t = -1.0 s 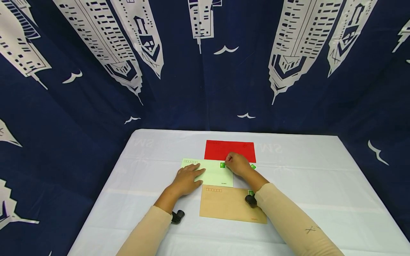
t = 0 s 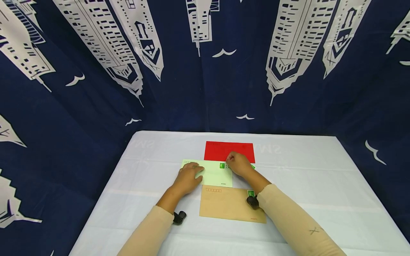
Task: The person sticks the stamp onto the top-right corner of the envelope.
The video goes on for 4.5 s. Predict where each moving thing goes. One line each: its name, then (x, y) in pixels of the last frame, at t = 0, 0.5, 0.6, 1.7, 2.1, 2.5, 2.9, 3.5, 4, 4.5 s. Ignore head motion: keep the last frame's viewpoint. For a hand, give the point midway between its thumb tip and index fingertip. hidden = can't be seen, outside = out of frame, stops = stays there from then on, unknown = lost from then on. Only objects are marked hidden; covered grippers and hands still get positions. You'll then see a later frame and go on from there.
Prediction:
left hand: (207, 172) (207, 165) (207, 165) (218, 154) (221, 152) (224, 150) unknown
right hand: (232, 161) (235, 159) (236, 159) (251, 156) (256, 157) (259, 160) (260, 163) (263, 166) (260, 167) (258, 168)

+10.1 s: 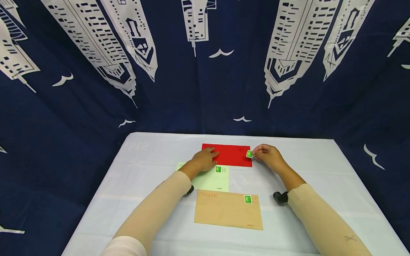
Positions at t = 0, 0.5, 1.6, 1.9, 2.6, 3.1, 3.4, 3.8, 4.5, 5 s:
green postage stamp with white border: (250, 154) (246, 152) (242, 151) stops
right hand: (258, 152) (255, 151) (249, 149) stops

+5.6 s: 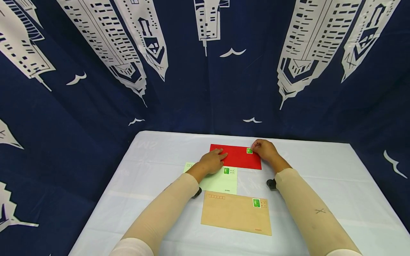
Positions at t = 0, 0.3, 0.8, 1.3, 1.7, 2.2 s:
right hand: (257, 149) (257, 149) (257, 148) (259, 147) (261, 146) (263, 142)

